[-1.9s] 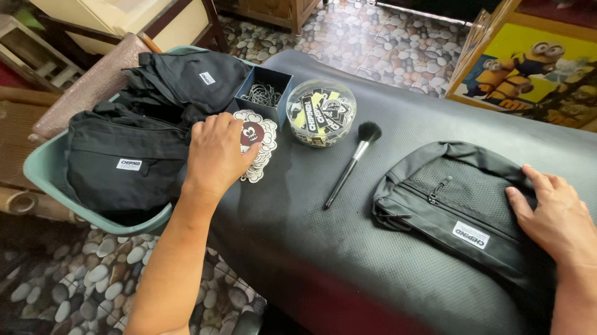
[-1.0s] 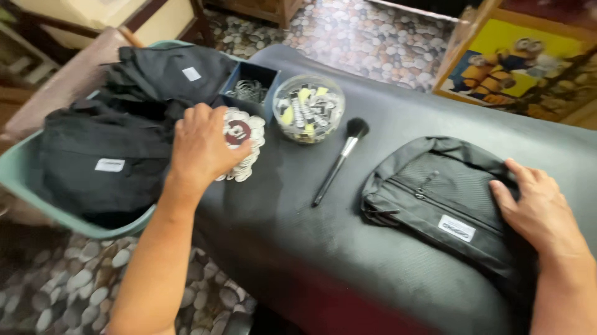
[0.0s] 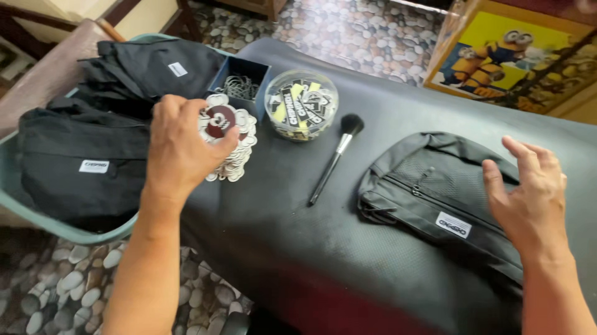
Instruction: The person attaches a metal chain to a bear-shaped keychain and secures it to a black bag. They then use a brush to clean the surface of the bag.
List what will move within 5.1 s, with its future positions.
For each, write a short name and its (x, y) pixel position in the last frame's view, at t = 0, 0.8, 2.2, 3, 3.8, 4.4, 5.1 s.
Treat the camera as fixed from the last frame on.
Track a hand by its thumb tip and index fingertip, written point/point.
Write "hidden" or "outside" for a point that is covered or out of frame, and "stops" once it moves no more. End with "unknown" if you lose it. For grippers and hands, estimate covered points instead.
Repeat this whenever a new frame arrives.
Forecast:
maroon and white skull-and-crossbones tag: (218, 121) (373, 161) (403, 181) (403, 181) (403, 181) (403, 181) (412, 176)
left hand: (234, 131)/(205, 104) (344, 164)/(321, 142) (326, 172)/(322, 175) (326, 153)/(321, 158) (338, 139)/(330, 107) (384, 152)/(382, 153) (402, 171)/(392, 165)
right hand: (489, 167)/(506, 140) (381, 153)/(379, 136) (256, 80)/(249, 71) (250, 48)/(254, 37) (393, 94)/(400, 87) (475, 161)/(484, 156) (471, 167)/(481, 152)

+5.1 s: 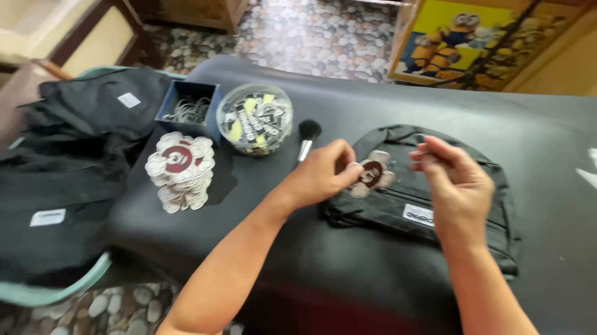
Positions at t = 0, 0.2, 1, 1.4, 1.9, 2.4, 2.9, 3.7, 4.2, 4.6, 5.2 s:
maroon and white skull-and-crossbones tag: (370, 174) (366, 166) (369, 166) (370, 165) (371, 166) (383, 157) (376, 161) (379, 161) (368, 176) stops
short metal ball chain: hidden (401, 145) (374, 178) (368, 180) (366, 180) (376, 169) (376, 169) (367, 180) (364, 197) (357, 204) (349, 218)
left hand: (359, 171)/(350, 166) (356, 161)/(347, 165) (361, 156)/(354, 166) (364, 157)/(357, 167) (370, 157)/(361, 167) (370, 170)/(377, 164) (378, 171)/(377, 169) (357, 183)/(348, 182) (349, 197)/(338, 194) (346, 199)/(340, 194) (330, 219)/(321, 220)
right hand: (422, 158)/(428, 141) (406, 160)/(413, 149) (373, 178)/(373, 175) (369, 178)/(371, 176) (367, 178)/(370, 176) (382, 171)/(383, 167) (381, 172)/(378, 165) (389, 174)/(391, 171) (366, 209)/(365, 175) (356, 202)/(356, 196) (353, 214)/(355, 211)

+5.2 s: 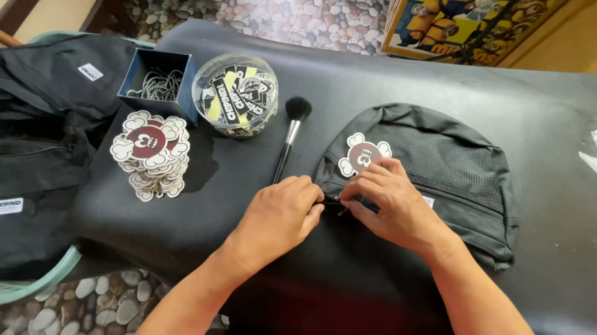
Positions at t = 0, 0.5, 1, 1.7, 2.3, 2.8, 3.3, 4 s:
short metal ball chain: (340, 207) (337, 208) (333, 209) (359, 212) (339, 198) (331, 199) (330, 199) hidden
left hand: (320, 207)/(310, 208) (322, 207)/(319, 203) (323, 203)/(321, 204) (336, 205)/(337, 211) (316, 200)/(319, 198) (317, 199)/(312, 202) (317, 199)/(315, 207) (318, 201)/(314, 197)
right hand: (345, 202)/(348, 199) (345, 212)/(345, 209) (343, 217)/(349, 217) (356, 190)/(356, 185) (344, 197)/(342, 192) (339, 203)/(339, 198) (338, 203)/(341, 198) (338, 199)/(340, 193)

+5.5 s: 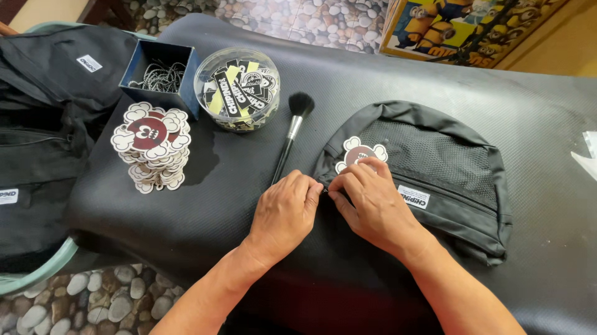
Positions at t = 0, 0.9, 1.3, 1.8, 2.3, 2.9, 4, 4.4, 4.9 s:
short metal ball chain: (326, 192) hidden hidden hidden hidden (329, 192) (342, 190) (349, 189) (348, 181)
left hand: (320, 186)/(312, 195) (323, 184)/(314, 195) (324, 186)/(314, 195) (328, 184)/(318, 194) (333, 187)/(318, 196) (319, 195)/(316, 193) (321, 192)/(314, 201) (327, 189)/(322, 195) (341, 178)/(332, 181)
right hand: (330, 195)/(336, 189) (328, 194)/(330, 189) (329, 194)/(332, 189) (325, 192)/(327, 184) (324, 193)/(323, 185) (323, 195)/(325, 188) (352, 199)/(366, 180) (354, 199)/(357, 194) (357, 183)/(358, 173)

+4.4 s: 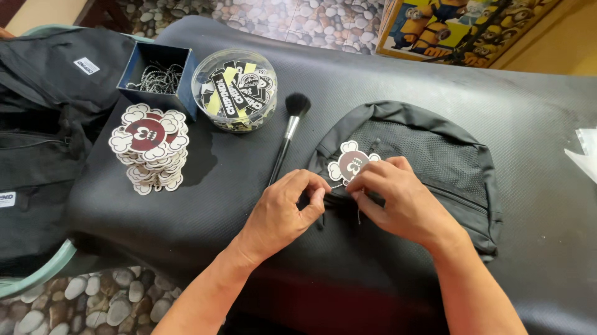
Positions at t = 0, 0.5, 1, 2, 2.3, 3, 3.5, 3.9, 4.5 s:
maroon and white skull-and-crossbones tag: (354, 165) (354, 163) (357, 168) (344, 173) (343, 172) (345, 173) (346, 173) (349, 174) (352, 173)
short metal ball chain: (347, 188) (346, 180) (353, 168) (346, 163) (344, 162) (349, 159) (350, 157) (354, 158) (361, 161)
left hand: (325, 188)/(320, 194) (339, 177)/(330, 180) (354, 158)/(342, 160) (355, 158)/(352, 159) (350, 176)/(348, 156) (345, 161)/(345, 157) (345, 160)/(343, 156) (348, 166)/(344, 164) (349, 167)/(352, 161)
right hand: (352, 198)/(355, 193) (355, 182)/(355, 172) (362, 172)/(359, 165) (348, 168)/(347, 164) (348, 167)/(347, 161) (369, 150)/(356, 151) (354, 161)/(355, 150) (361, 153)/(362, 150) (368, 149)/(369, 147)

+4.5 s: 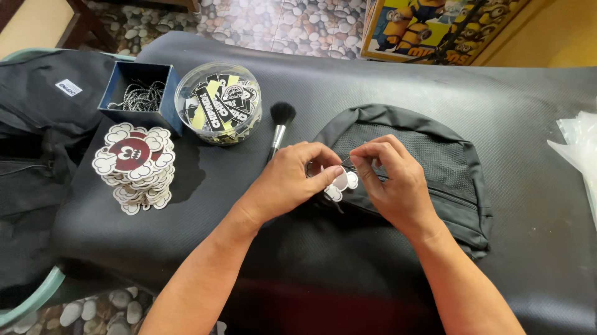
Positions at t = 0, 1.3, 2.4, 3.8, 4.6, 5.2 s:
maroon and white skull-and-crossbones tag: (338, 181) (335, 174) (334, 173) (333, 172) (340, 165) (345, 162)
right hand: (354, 154)/(355, 152) (343, 167)/(344, 161) (354, 160)/(347, 155) (340, 176)/(338, 158) (367, 170)/(359, 165) (362, 166)/(353, 156)

